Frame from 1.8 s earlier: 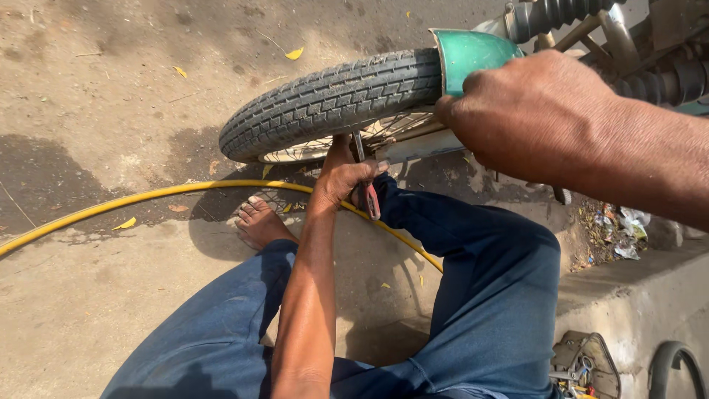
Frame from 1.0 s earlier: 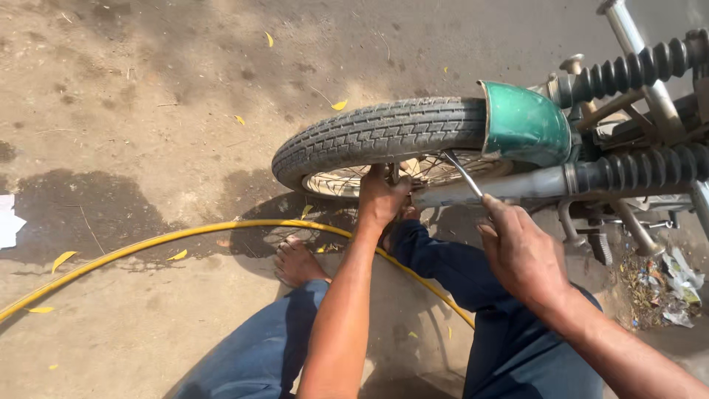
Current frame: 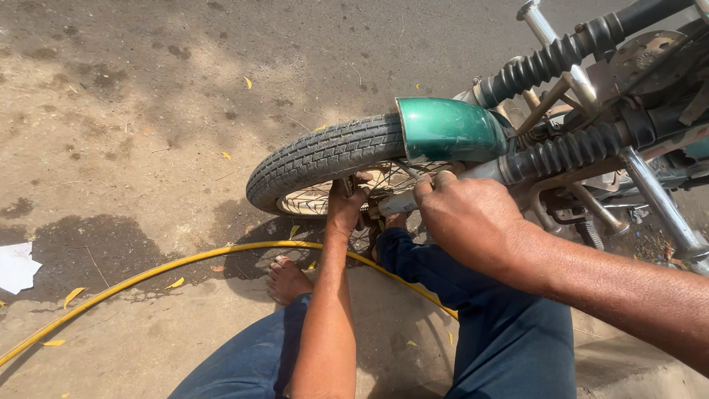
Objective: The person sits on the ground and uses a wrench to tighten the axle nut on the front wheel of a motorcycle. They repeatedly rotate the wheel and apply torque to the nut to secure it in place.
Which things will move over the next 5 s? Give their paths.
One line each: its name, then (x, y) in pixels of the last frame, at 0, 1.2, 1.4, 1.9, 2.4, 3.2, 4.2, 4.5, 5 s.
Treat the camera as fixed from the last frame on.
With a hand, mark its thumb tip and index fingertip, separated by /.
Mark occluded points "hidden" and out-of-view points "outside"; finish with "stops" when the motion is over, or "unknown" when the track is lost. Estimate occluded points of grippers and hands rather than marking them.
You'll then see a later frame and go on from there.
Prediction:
metal tire lever: (414, 175) (411, 171) (420, 205) (377, 255) (383, 228) (338, 229) (395, 184) stops
red-handled pliers: (351, 191) (352, 181) (342, 176) (327, 174) (320, 169) (313, 160) (339, 191) (357, 216) (344, 185)
left hand: (365, 189)/(362, 172) (361, 178)/(355, 167) (350, 173)/(349, 170) (344, 169)/(352, 170) (336, 167)/(345, 169) (333, 159)/(345, 162) (350, 197)/(344, 184) (367, 209)/(363, 201) (349, 183)/(347, 166)
right hand: (440, 208)/(434, 185) (436, 202)/(429, 178) (443, 237)/(440, 213) (383, 263)/(380, 260) (385, 231)/(385, 237) (346, 243)/(348, 239) (424, 206)/(422, 195) (417, 160)/(411, 165) (402, 215)/(403, 187)

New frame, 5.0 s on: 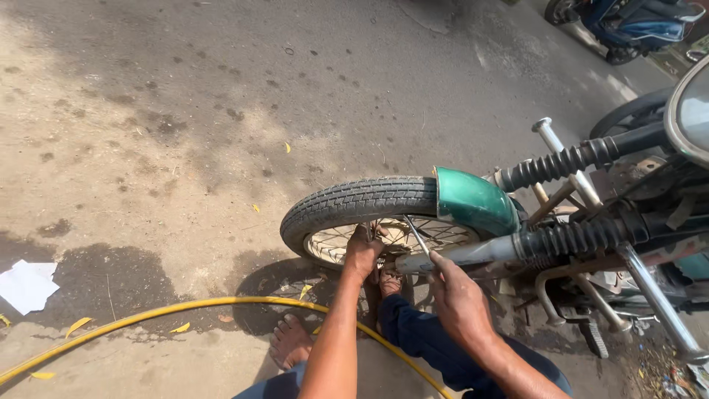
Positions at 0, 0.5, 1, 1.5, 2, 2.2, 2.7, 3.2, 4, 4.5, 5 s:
metal tire lever: (421, 241) (449, 237) (432, 222) (453, 211) (433, 225) (436, 223) (443, 219) (447, 201) (444, 216) (468, 202) (433, 212)
red-handled pliers: (370, 236) (368, 235) (375, 254) (382, 254) (375, 235) (381, 253) (394, 270) (378, 250) (383, 237) (379, 250) (379, 240)
left hand: (375, 235)/(375, 220) (376, 241)/(369, 229) (385, 245)/(379, 230) (392, 245)/(390, 232) (382, 236)/(379, 225) (390, 243)/(385, 233) (406, 251)/(401, 229) (390, 232)/(389, 217) (393, 232)/(387, 227) (395, 235)/(391, 209) (390, 231)/(383, 216)
right hand: (429, 272)/(433, 246) (478, 255)/(470, 239) (464, 235)/(447, 225) (496, 238)/(473, 215) (482, 264)/(457, 233) (458, 217)/(441, 210) (470, 229)/(456, 217) (495, 229)/(470, 203) (472, 235)/(460, 216) (484, 208)/(483, 200) (462, 249)/(452, 221)

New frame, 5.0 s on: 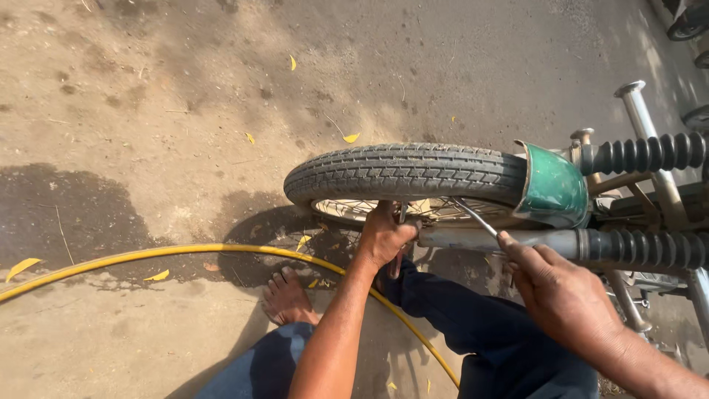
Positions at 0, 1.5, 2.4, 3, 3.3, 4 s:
metal tire lever: (482, 222) (462, 225) (489, 210) (487, 222) (493, 220) (477, 214)
red-handled pliers: (400, 238) (399, 212) (390, 231) (405, 224) (398, 225) (384, 252)
left hand: (418, 231)/(408, 208) (411, 222)/(408, 224) (408, 233)/(407, 221) (424, 217)/(423, 202) (414, 226)/(405, 204) (406, 223)/(403, 212)
right hand: (513, 277)/(506, 239) (468, 269)/(476, 231) (532, 229)/(512, 214) (518, 267)/(493, 219) (535, 261)/(518, 229) (540, 263)/(502, 218)

